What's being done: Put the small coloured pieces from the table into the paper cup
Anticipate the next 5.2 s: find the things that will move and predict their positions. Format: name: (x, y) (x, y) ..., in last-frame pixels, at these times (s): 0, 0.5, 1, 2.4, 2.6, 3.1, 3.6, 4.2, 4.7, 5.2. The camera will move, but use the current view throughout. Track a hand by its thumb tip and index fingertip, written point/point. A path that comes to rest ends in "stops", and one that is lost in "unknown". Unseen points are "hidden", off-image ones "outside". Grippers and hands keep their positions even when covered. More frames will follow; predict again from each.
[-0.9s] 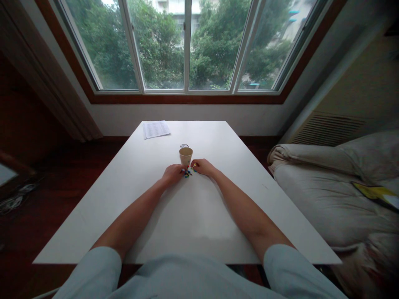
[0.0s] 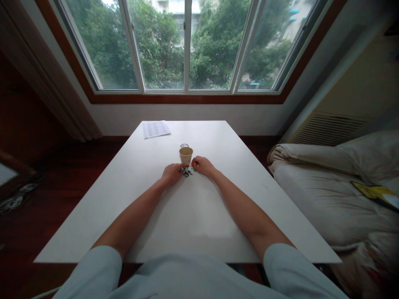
small red piece: (193, 164) (192, 163) (195, 159) (190, 152) (190, 152) hidden hidden hidden hidden hidden
small coloured piece: hidden (183, 169) (184, 164) (181, 155) (181, 154) hidden hidden hidden hidden hidden
left hand: (183, 171)/(186, 169) (185, 171)/(185, 171) (183, 166)/(184, 167) (182, 154)/(181, 153) (183, 154)/(182, 153) (180, 155)/(181, 152) (184, 165)/(184, 167) (187, 172)/(184, 171) (185, 172)/(186, 173) (183, 172)/(185, 173)
right hand: (195, 166)/(193, 166) (194, 168)/(192, 167) (196, 158)/(197, 157) (193, 151)/(191, 149) (193, 151)/(191, 150) (194, 151)/(191, 149) (195, 153)/(193, 153) (192, 167)/(189, 167) (192, 170)/(188, 169) (193, 167)/(192, 167)

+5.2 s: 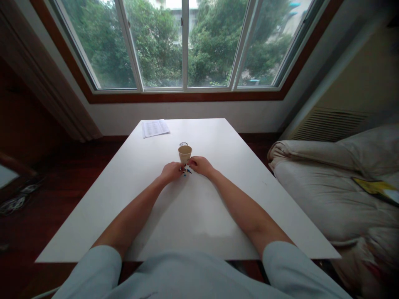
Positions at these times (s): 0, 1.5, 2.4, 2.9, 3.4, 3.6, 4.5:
small coloured piece: (185, 167) (185, 164) (183, 151) hidden hidden hidden hidden
left hand: (182, 171)/(184, 172) (184, 166)/(184, 165) (185, 154)/(184, 151) (183, 153)/(185, 148) (177, 151)/(179, 147) (177, 154)/(179, 152) (168, 165)/(168, 165)
right hand: (193, 166)/(191, 165) (203, 155)/(201, 155) (203, 156)/(199, 155) (203, 156)/(200, 155) (199, 150)/(197, 148) (195, 150)/(193, 147) (199, 162)/(195, 161)

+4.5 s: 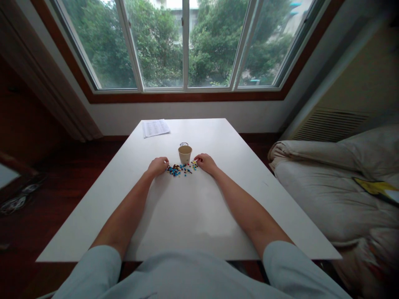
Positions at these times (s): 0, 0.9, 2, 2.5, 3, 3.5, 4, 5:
small coloured piece: hidden hidden hidden hidden hidden (191, 161) (194, 153) (191, 155)
small blue piece: hidden hidden hidden hidden hidden (181, 167) (181, 163) (183, 153)
left hand: (168, 164)/(168, 164) (179, 168)/(180, 168) (180, 169)/(180, 170) (180, 169)/(180, 170) (180, 171)/(182, 170) (180, 170)/(181, 170) (179, 166)/(181, 166) (181, 159)/(185, 154)
right hand: (199, 162)/(195, 160) (191, 165)/(188, 165) (193, 164)/(191, 164) (191, 164)/(190, 164) (190, 166)/(189, 166) (192, 162)/(191, 161) (196, 155)/(192, 153) (194, 158)/(188, 157)

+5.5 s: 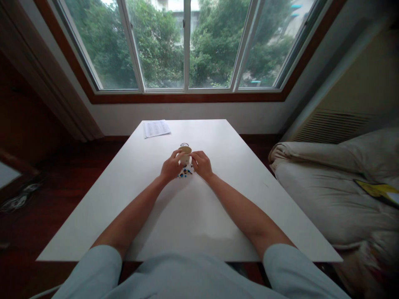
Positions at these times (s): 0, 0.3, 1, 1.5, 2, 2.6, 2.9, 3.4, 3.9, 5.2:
small purple piece: hidden hidden hidden (185, 170) (185, 169) (185, 165) (184, 161) (182, 156) hidden hidden
left hand: (182, 163)/(186, 153) (179, 159)/(181, 155) (183, 170)/(185, 171) (184, 173)/(183, 173) (184, 173)/(183, 173) (184, 167)/(184, 167) (185, 163)/(184, 162) (181, 156)/(182, 154) (178, 153)/(182, 149) (176, 161)/(178, 160)
right hand: (193, 159)/(188, 155) (187, 162)/(187, 149) (203, 155)/(200, 155) (194, 165)/(193, 164) (194, 165)/(193, 165) (196, 161)/(195, 161) (197, 160)/(195, 159) (198, 160)/(196, 158) (197, 159)/(195, 158) (198, 153)/(195, 151)

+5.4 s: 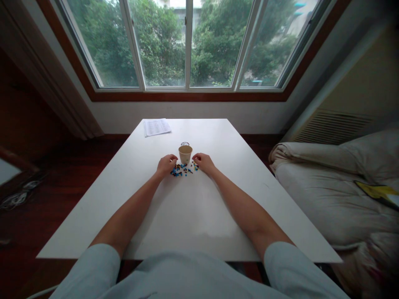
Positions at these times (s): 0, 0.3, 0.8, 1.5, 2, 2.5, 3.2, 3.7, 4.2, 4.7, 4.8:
left hand: (176, 160)/(178, 161) (174, 162)/(177, 161) (174, 163)/(177, 163) (179, 165)/(182, 166) (180, 165)/(181, 166) (182, 167)/(182, 167) (179, 165)/(182, 165) (178, 164)/(180, 165) (180, 167)/(182, 167) (178, 162)/(180, 162) (178, 161)/(180, 160)
right hand: (195, 160)/(193, 159) (194, 164)/(191, 163) (193, 165)/(192, 164) (193, 165)/(193, 164) (193, 165)/(192, 164) (193, 164)/(193, 163) (196, 159)/(195, 159) (197, 158)/(197, 157) (201, 155)/(201, 154) (203, 151)/(205, 150) (202, 151)/(203, 149)

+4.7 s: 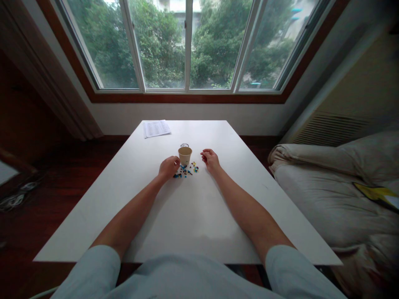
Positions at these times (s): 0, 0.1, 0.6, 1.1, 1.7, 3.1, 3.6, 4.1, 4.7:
small coloured piece: (179, 163) (178, 161) (179, 153) (180, 149) hidden hidden hidden hidden hidden
left hand: (178, 164)/(180, 164) (178, 162)/(180, 162) (180, 154)/(180, 154) (183, 151)/(182, 151) (184, 151)/(186, 151) (184, 168)/(186, 168) (182, 167)/(185, 167) (181, 167)/(182, 167) (183, 173)/(186, 173)
right hand: (203, 153)/(205, 152) (202, 152)/(203, 151) (194, 149)/(191, 147) (201, 149)/(197, 148) (198, 158)/(195, 158) (193, 165)/(191, 165) stops

